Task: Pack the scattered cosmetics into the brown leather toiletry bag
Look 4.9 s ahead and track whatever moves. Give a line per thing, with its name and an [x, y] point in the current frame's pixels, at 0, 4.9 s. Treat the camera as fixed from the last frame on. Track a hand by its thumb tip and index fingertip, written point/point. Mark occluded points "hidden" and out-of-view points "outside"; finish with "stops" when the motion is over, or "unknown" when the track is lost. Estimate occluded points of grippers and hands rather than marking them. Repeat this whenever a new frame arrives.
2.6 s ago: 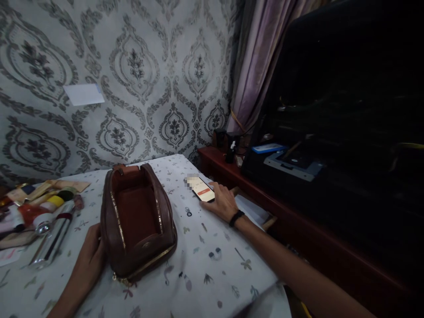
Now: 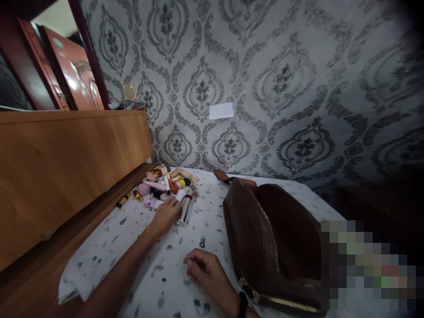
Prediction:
left hand: [177, 209]/[181, 208] [167, 174]/[167, 177]

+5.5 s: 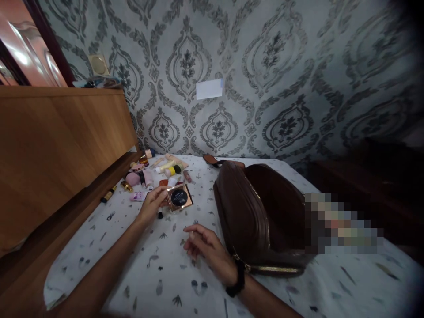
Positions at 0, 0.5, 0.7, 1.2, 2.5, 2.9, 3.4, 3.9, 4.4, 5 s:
square rose-gold compact: [179, 197] [186, 214] [188, 225] [187, 229] [188, 223] [187, 221] [187, 222] [191, 222] [187, 228] [186, 224]
left hand: [168, 190]/[172, 189] [173, 214]/[180, 206] [174, 227]/[182, 216] [175, 211]/[182, 203] [182, 217]/[183, 205] [180, 217]/[181, 204] [180, 217]/[181, 204] [182, 225]/[184, 209] [185, 239]/[188, 207] [187, 245]/[183, 199]
right hand: [189, 230]/[184, 232] [207, 211]/[192, 223] [202, 215]/[193, 223] [195, 233]/[193, 215] [193, 234]/[191, 220] [194, 231]/[190, 222] [201, 223]/[193, 228] [208, 219]/[196, 223] [198, 230]/[198, 214] [193, 241]/[197, 208]

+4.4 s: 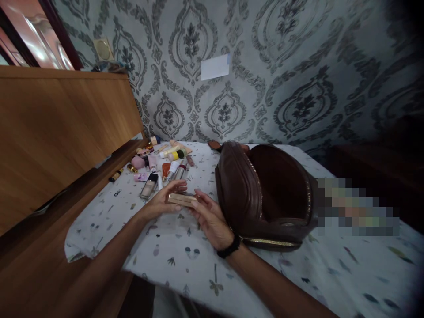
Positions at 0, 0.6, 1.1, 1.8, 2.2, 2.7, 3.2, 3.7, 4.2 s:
square rose-gold compact: [183, 201] [182, 197] [184, 197] [185, 197] [185, 198] [185, 196] [185, 194] [185, 192] [188, 184]
left hand: [180, 209]/[186, 183] [182, 214]/[182, 176] [185, 216]/[179, 174] [188, 216]/[181, 176] [188, 216]/[182, 177] [188, 214]/[178, 174] [188, 213]/[177, 174] [187, 211]/[179, 176] [188, 202]/[177, 165]
right hand: [193, 201]/[195, 190] [188, 210]/[195, 185] [189, 207]/[196, 185] [190, 206]/[197, 184] [190, 205]/[197, 184] [189, 204]/[194, 188] [192, 202]/[193, 188] [191, 200]/[195, 185] [179, 200]/[190, 178]

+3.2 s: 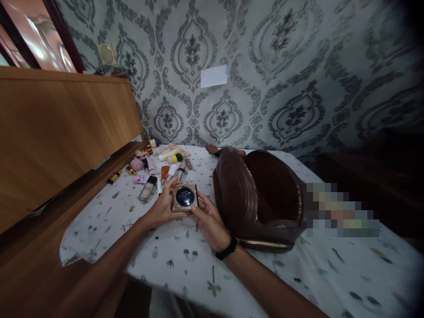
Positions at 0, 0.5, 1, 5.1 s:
square rose-gold compact: [185, 197] [186, 195] [189, 187] hidden
left hand: [188, 216]/[177, 177] [186, 213]/[179, 179] [188, 204]/[177, 168] [244, 206]/[262, 194]
right hand: [192, 204]/[192, 191] [191, 203]/[194, 188] [180, 203]/[190, 181] [229, 157]/[230, 157]

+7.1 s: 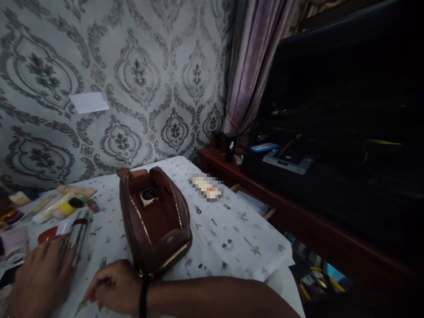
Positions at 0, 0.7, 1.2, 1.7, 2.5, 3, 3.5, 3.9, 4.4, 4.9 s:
right hand: [95, 295]/[79, 302] [92, 298]/[79, 304] [97, 295]/[77, 305] [90, 294]/[80, 282] [94, 266]/[84, 258] [91, 268]/[78, 264] [91, 269]/[78, 264] [90, 269]/[76, 266] [90, 269]/[75, 271] [92, 270]/[77, 271]

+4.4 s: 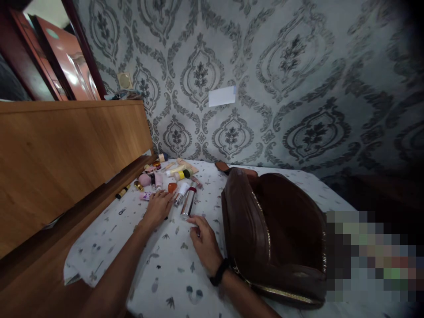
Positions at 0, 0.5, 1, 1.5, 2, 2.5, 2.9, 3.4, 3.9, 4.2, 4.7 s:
small round black-lidded jar: [187, 174] [187, 174] [187, 174] [187, 174] [187, 174] [185, 169] [183, 166] [186, 170] stops
left hand: [171, 200]/[175, 197] [179, 178]/[181, 174] [177, 172]/[176, 169] [174, 173]/[172, 170] [171, 172]/[167, 172] [191, 175]/[191, 168] [186, 170]/[184, 166] [185, 169]/[184, 165] [155, 169]/[157, 169] [164, 172]/[162, 168] [170, 172]/[168, 169]

